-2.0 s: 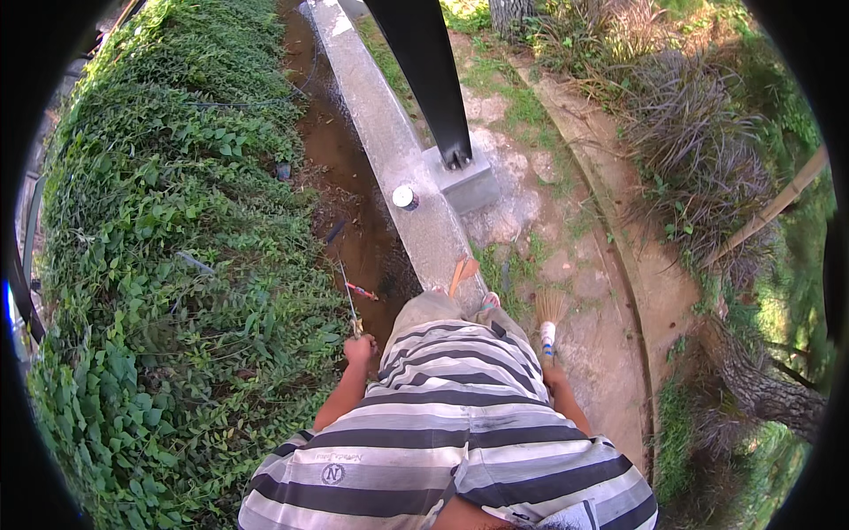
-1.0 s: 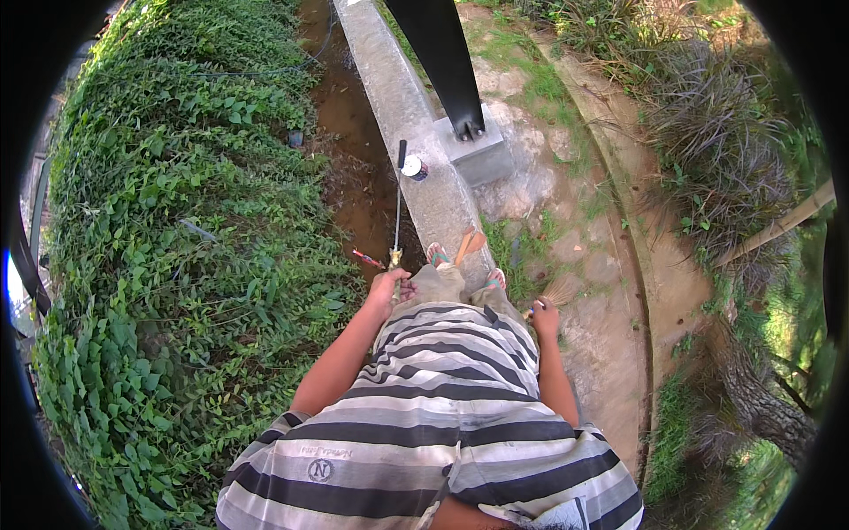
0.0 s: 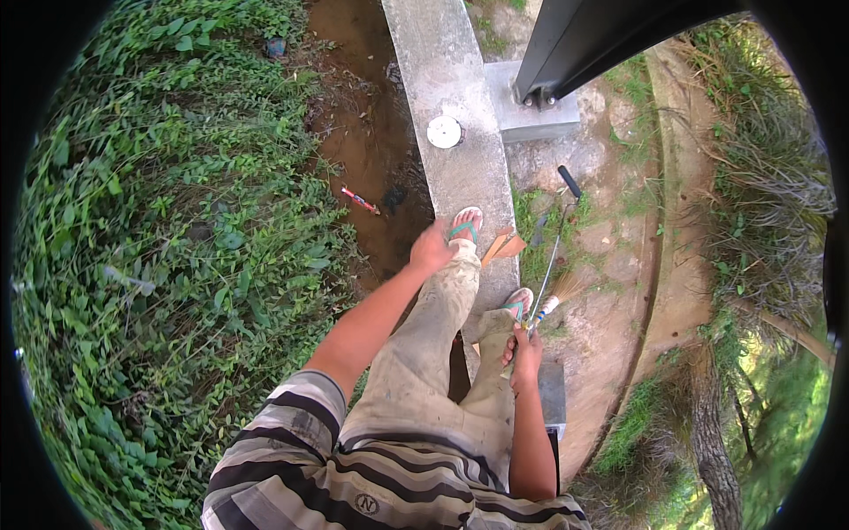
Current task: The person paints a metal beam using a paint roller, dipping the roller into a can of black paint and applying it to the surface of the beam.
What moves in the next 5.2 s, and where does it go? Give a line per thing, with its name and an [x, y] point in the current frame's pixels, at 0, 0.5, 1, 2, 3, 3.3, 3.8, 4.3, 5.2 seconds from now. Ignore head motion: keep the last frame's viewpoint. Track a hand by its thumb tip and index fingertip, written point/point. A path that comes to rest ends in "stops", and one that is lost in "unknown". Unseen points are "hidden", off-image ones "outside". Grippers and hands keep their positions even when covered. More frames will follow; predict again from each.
long-handled paint roller: [552, 258] [576, 235] [606, 250] [605, 202] [597, 200] [593, 193] [591, 197] [563, 209] [521, 229]
can of black paint: [446, 132] [453, 125] [462, 141] [476, 181] [473, 184] [473, 184] [472, 185] [477, 168] [493, 169]
round metal paint can lid: [443, 131] [450, 123] [464, 142] [478, 188] [454, 168] [451, 153] stops
left hand: [457, 247]/[444, 223] [448, 138]/[445, 100] [454, 150]/[456, 118] [477, 200]/[482, 170] [448, 156]/[454, 147] [430, 143]/[435, 142] [475, 207]/[456, 172] [482, 188]/[458, 156] [488, 183]/[480, 154]
right hand: [517, 325]/[519, 331] [527, 274]/[523, 283] [574, 262]/[569, 261] [568, 243]/[568, 248] [565, 239]/[565, 243] [563, 239]/[563, 243] [563, 241]/[561, 247] [550, 277]/[548, 283] [549, 295]/[557, 298]

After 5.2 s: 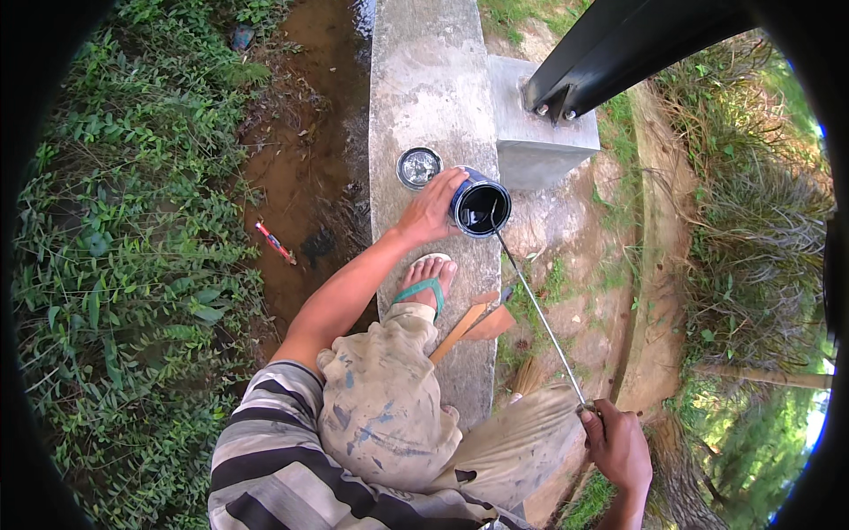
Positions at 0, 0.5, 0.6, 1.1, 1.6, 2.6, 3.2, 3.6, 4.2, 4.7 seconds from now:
long-handled paint roller: [533, 302] [519, 300] [518, 302] [518, 293] [501, 320] [503, 330] [510, 329] [514, 330] [502, 326] [509, 273]
can of black paint: [479, 205] [465, 197] [464, 196] [463, 195] [455, 209] [453, 217] [459, 231] [462, 228] [452, 222] [466, 150]
left hand: [464, 227]/[466, 173] [462, 229]/[445, 167] [461, 228]/[444, 167] [459, 227]/[441, 167] [438, 241]/[444, 176] [442, 241]/[441, 186] [443, 245]/[452, 195] [441, 246]/[456, 194] [444, 244]/[439, 189] [469, 182]/[437, 127]
right hand: [585, 416]/[595, 418] [569, 416]/[588, 393] [568, 421]/[587, 398] [577, 412]/[595, 387] [553, 445]/[569, 418] [548, 454]/[552, 456] [559, 424]/[561, 446] [571, 438]/[568, 458] [549, 448]/[548, 448] [543, 430]/[554, 396]

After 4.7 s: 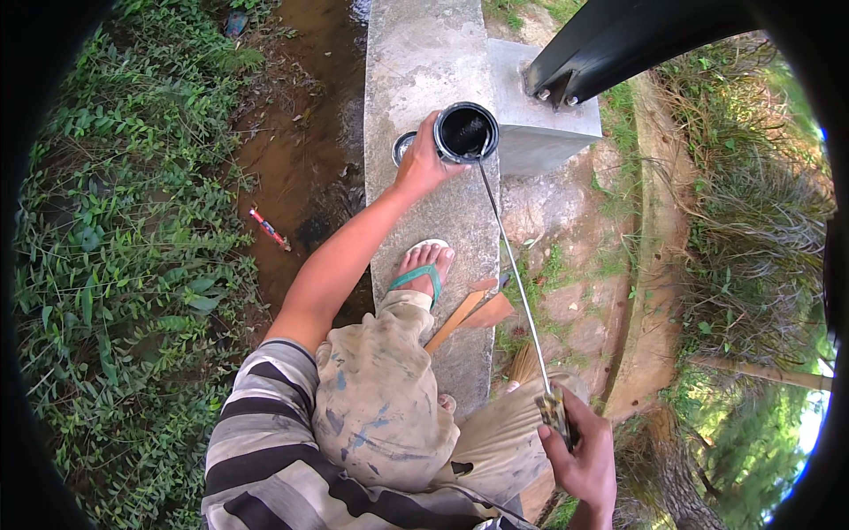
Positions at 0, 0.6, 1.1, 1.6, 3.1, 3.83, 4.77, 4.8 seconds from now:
long-handled paint roller: [511, 261] [489, 219] [504, 239] [517, 247] [502, 241] [507, 249] [512, 242] [513, 242]
can of black paint: [466, 134] [442, 99] stops
left hand: [469, 167]/[435, 110] [417, 147]/[380, 114] [306, 357]/[321, 344] [341, 372]/[280, 308] [359, 229]/[345, 200] [353, 232]/[338, 204] [359, 229]/[345, 206] [359, 229]/[345, 207]
right hand: [544, 425]/[555, 389] [519, 362]/[543, 320] [513, 351]/[535, 307] [550, 351]/[564, 318] [514, 355]/[533, 319] [519, 362]/[536, 326] [524, 369]/[542, 334] [525, 368]/[542, 334]

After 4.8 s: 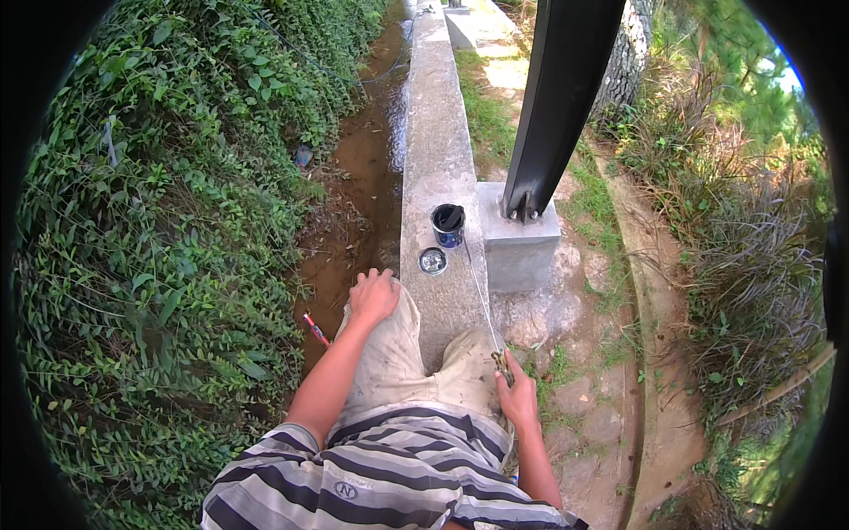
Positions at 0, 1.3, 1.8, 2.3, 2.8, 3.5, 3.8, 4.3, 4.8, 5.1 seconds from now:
long-handled paint roller: [479, 289] [481, 287] [482, 293] [480, 290] [524, 289] [561, 236] [556, 223] [579, 152] [575, 167] [595, 114]
left hand: [395, 285]/[388, 276] [389, 287]/[382, 275] [388, 286]/[381, 274] [389, 286]/[381, 275] [388, 285]/[381, 275] [378, 290]/[372, 278] [390, 288]/[385, 278] [412, 287]/[405, 277] [407, 288]/[401, 278] [409, 286]/[399, 282]
right hand: [501, 376]/[510, 351] [499, 371]/[508, 348] [500, 370]/[510, 348] [498, 372]/[505, 352] [531, 374]/[535, 356] [567, 319]/[566, 305] [557, 303]/[560, 293] [574, 243]/[576, 236] [575, 256]/[572, 257] [594, 207]/[590, 210]

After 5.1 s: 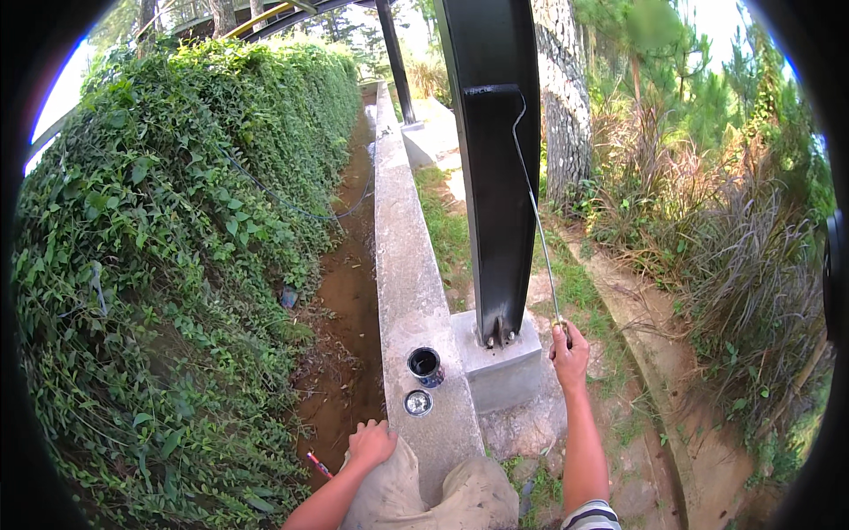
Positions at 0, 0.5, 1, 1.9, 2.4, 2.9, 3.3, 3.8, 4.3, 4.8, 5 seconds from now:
long-handled paint roller: [540, 225] [547, 241] [544, 259] [537, 231] [551, 253] [554, 231] [548, 269] [541, 326] [544, 212] [534, 234] [530, 256]
right hand: [558, 325]/[555, 327] [562, 340]/[558, 343] [556, 354]/[555, 351] [544, 332]/[543, 329] [539, 368]/[555, 358] [538, 331]/[554, 317] [526, 370]/[541, 358] [527, 416]/[539, 404] [543, 337]/[562, 311] [540, 349]/[549, 323] [535, 368]/[544, 344]

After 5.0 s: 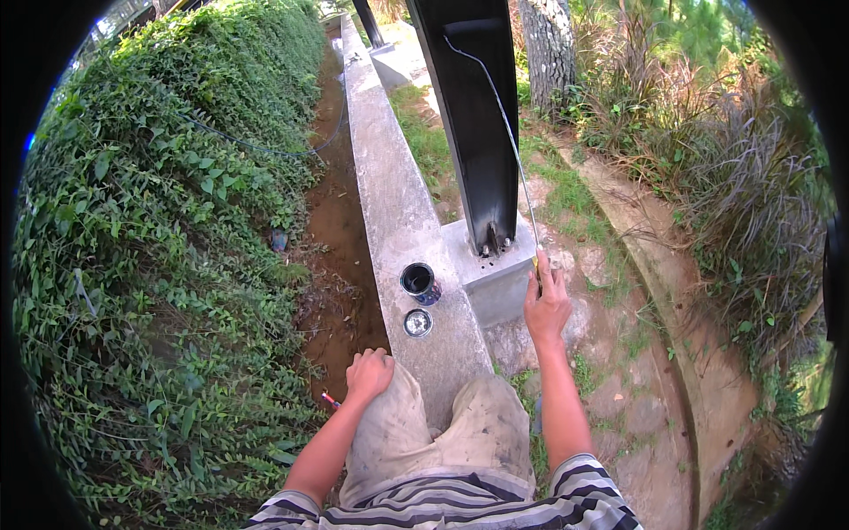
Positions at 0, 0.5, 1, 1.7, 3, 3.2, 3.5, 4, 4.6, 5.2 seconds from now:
long-handled paint roller: [515, 152] [515, 194] [509, 96] [509, 106] [475, 248] [457, 220] [476, 265] [470, 262] [499, 284] [513, 277]
left hand: [388, 359]/[383, 355] [388, 359]/[382, 354] [387, 359]/[381, 356] [385, 358]/[380, 353] [387, 356]/[381, 353] [383, 356]/[378, 354] [383, 357]/[378, 354] [377, 357]/[371, 354] [398, 351]/[396, 349] [405, 365]/[385, 334]
right hand: [534, 275]/[541, 248] [536, 306]/[541, 282] [537, 227]/[543, 195] [531, 263]/[544, 229] [504, 328]/[509, 311] [494, 313]/[499, 295] [509, 343]/[513, 329] [503, 343]/[508, 329] [519, 364]/[526, 351] [533, 371]/[543, 359]

